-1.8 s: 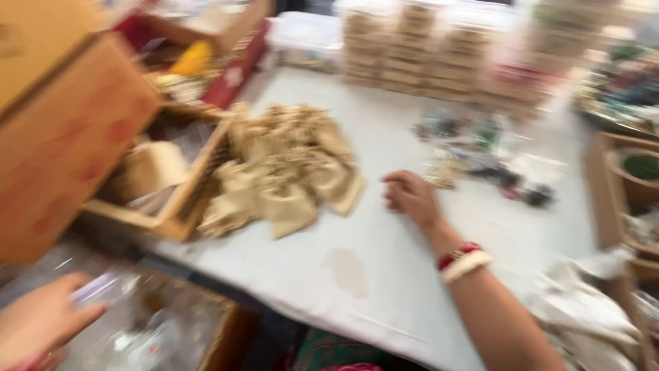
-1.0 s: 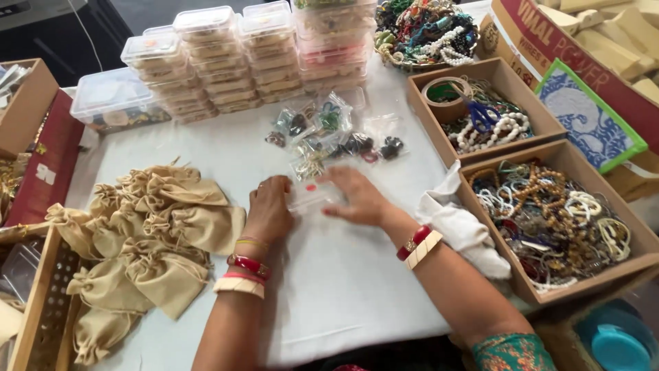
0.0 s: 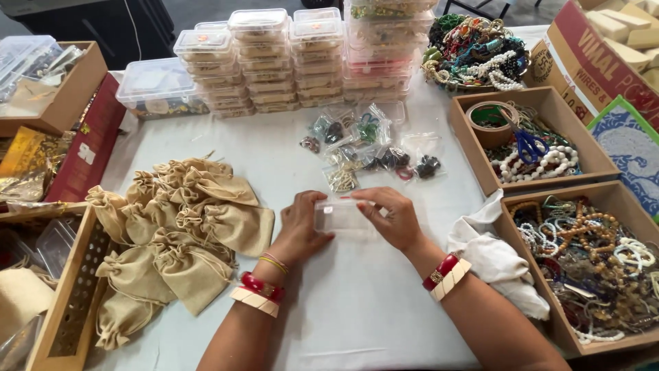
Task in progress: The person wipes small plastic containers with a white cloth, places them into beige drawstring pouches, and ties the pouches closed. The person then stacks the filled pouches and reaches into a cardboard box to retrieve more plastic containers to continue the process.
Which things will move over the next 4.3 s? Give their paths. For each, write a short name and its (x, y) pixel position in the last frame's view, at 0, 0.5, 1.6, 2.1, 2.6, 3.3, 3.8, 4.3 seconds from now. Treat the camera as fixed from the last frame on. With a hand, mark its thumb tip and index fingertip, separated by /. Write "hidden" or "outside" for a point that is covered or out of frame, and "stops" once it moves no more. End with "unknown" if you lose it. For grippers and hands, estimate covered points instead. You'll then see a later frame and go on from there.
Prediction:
small clear plastic container with red dot: (343, 214) (366, 222) (360, 223) (357, 220) (362, 215) (372, 231) (375, 232) (378, 233)
white cloth: (496, 258) (496, 258) (387, 236) (394, 215) (388, 209) (384, 195) (417, 182) (372, 189)
left hand: (332, 237)/(323, 199) (350, 250)/(351, 209) (359, 248)/(348, 201) (358, 245)/(348, 202) (357, 246)/(348, 202) (354, 255)/(354, 209) stops
right hand: (358, 205)/(354, 195) (391, 180)/(395, 167) (368, 235)/(362, 226) (353, 229)/(353, 226) (362, 224)/(354, 220) (372, 191)/(364, 185) (416, 198)/(400, 199) (365, 199)/(350, 194)

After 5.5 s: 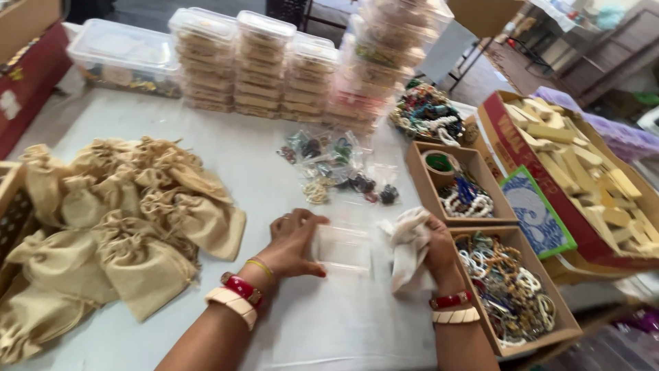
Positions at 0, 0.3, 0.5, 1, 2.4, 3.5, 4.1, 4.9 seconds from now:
small clear plastic container with red dot: (342, 247) (350, 246) (353, 227) (334, 245) (333, 235) (332, 239) (339, 257) (339, 251)
white cloth: (408, 245) (429, 246) (396, 244) (346, 229) (353, 214) (384, 225) (380, 226) (381, 235)
left hand: (326, 273)/(329, 227) (328, 265)/(328, 255) (339, 241)/(333, 245) (319, 228)/(331, 243) (324, 237)/(324, 241) (315, 214)/(338, 214) (330, 232)/(343, 231) (331, 231)/(348, 228)
right hand: (404, 226)/(393, 226) (426, 259)/(436, 236) (386, 239)/(389, 231) (356, 211)/(351, 205) (362, 204)/(361, 205) (390, 203)/(378, 208) (392, 201)/(387, 207) (405, 202)/(386, 200)

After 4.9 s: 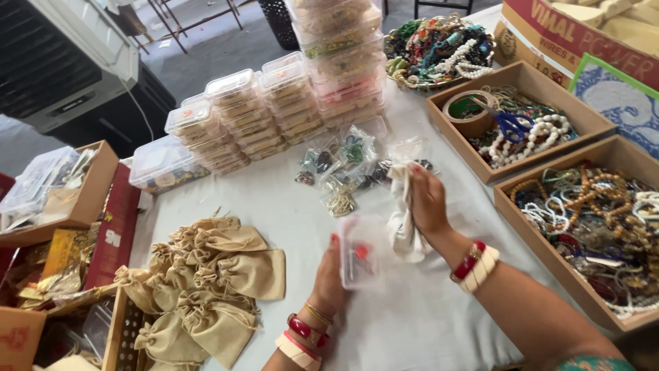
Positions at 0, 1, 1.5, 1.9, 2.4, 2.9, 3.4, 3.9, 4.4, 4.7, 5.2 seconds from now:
small clear plastic container with red dot: (359, 253) (304, 242) (325, 248) (312, 241) (315, 226) (308, 237) (322, 254) (330, 243) (336, 233) (344, 221) (333, 223)
white cloth: (405, 214) (327, 242) (347, 245) (350, 248) (334, 235) (356, 251) (353, 241) (378, 255) (352, 248) (333, 257) (337, 254)
left hand: (340, 239)/(365, 224) (282, 237)/(305, 213) (304, 238)/(323, 226) (292, 231)/(307, 214) (315, 236)/(314, 227) (290, 235)/(281, 215) (313, 236)/(315, 212) (287, 232)/(303, 210) (322, 248)/(335, 214) (278, 240)/(314, 202) (294, 234)/(317, 203)
right hand: (415, 170)/(397, 176) (343, 256)/(334, 234) (359, 248)/(342, 236) (359, 245)/(356, 230) (345, 261)/(334, 241) (355, 258)/(349, 249) (354, 254)/(343, 251) (370, 253)/(358, 246) (336, 242)/(350, 221) (344, 261)/(328, 253) (344, 243)/(336, 241)

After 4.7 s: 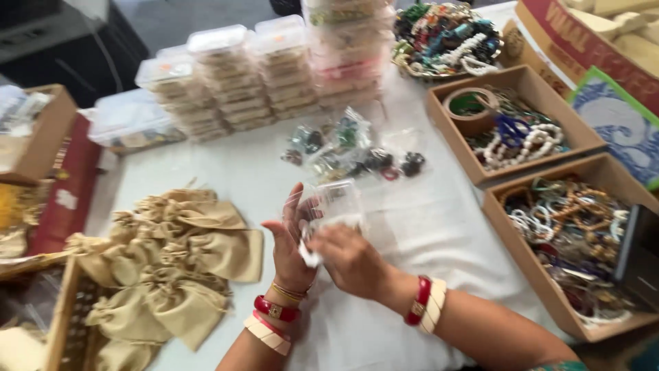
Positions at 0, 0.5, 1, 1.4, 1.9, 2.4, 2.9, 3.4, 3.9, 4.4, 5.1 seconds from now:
small clear plastic container with red dot: (332, 209) (321, 211) (314, 229) (320, 241) (313, 218) (313, 240) (313, 244) (325, 236) (336, 227) (328, 226) (320, 226)
white cloth: (317, 245) (322, 246) (329, 238) (334, 241) (322, 256) (372, 259) (363, 233) (352, 245) (354, 240) (358, 244) (433, 231)
left hand: (261, 222)/(301, 186) (279, 217)/(305, 187) (292, 218)/(313, 188) (308, 222)/(327, 199) (282, 219)/(299, 190) (286, 215)/(308, 203) (286, 213)/(308, 208) (286, 214)/(305, 210) (310, 227)/(310, 216) (298, 226)/(298, 210) (288, 222)/(286, 203)
right hand: (328, 251)/(314, 241) (330, 232)/(322, 229) (332, 223)/(328, 223) (327, 226)/(327, 224) (320, 250)/(319, 242) (352, 237)/(351, 230) (327, 263)/(327, 252) (359, 248)/(362, 244) (333, 266)/(330, 254) (325, 251)/(340, 249) (418, 181)/(409, 201)

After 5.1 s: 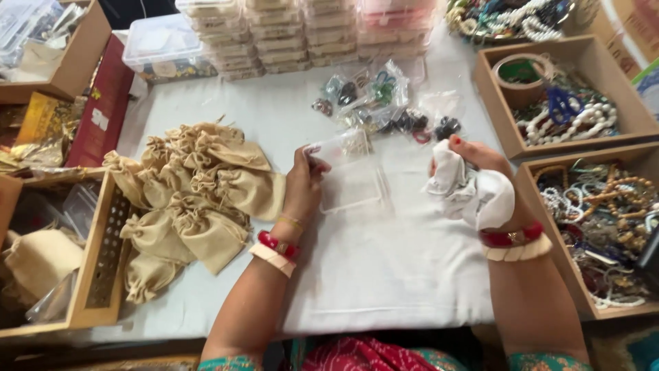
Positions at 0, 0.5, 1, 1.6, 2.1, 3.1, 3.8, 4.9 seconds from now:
small clear plastic container with red dot: (348, 177) (358, 185) (354, 187) (357, 193) stops
white cloth: (468, 191) (466, 192) (487, 185) stops
beige drawstring pouch: (237, 156) (237, 156) (237, 156) (229, 160) (311, 156) (368, 193) (363, 185) (354, 190)
left hand: (315, 171)/(316, 151) (333, 173)/(328, 152) (327, 166)/(322, 150) (226, 144)/(198, 161) (296, 156)/(292, 155) (352, 188)/(357, 178) (339, 174)/(338, 165) (332, 190)/(340, 175)
right hand: (457, 142)/(444, 162) (454, 162)/(467, 149) (448, 155)/(451, 154) (377, 183)/(380, 180) (376, 188)/(377, 172) (383, 196)/(374, 165) (383, 174)/(374, 171) (377, 189)/(365, 186)

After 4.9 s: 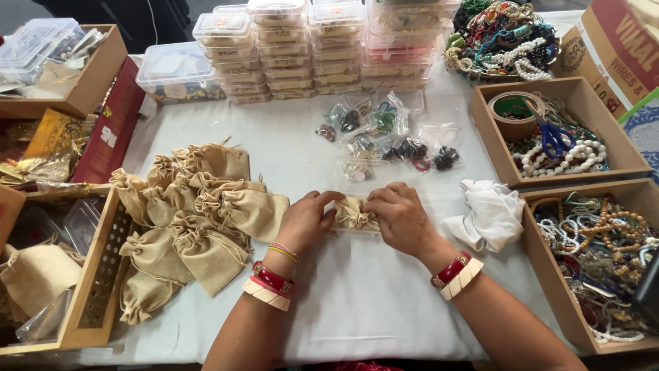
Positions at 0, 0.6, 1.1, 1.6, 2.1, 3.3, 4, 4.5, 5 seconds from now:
small clear plastic container with red dot: (356, 218) (356, 218) (356, 218) (356, 218) (356, 213) (357, 216) (352, 213) (351, 214) (309, 129)
beige drawstring pouch: (355, 213) (359, 214) (358, 212) (361, 211) (357, 213) (357, 213) (352, 213) (351, 214) (309, 129)
left hand: (333, 212)/(341, 198) (333, 214)/(337, 199) (327, 228)/(319, 218) (341, 202)/(353, 195) (321, 189)/(334, 176) (326, 189)/(333, 178) (337, 229)/(334, 217) (339, 234)/(332, 214) (289, 170)/(282, 173)
right hand: (378, 213)/(366, 210) (395, 215)/(387, 199) (399, 218)/(399, 214) (370, 193)/(370, 186) (379, 191)/(372, 189) (406, 185)/(381, 195) (366, 234)/(369, 227) (365, 237)/(369, 219) (319, 148)/(321, 126)

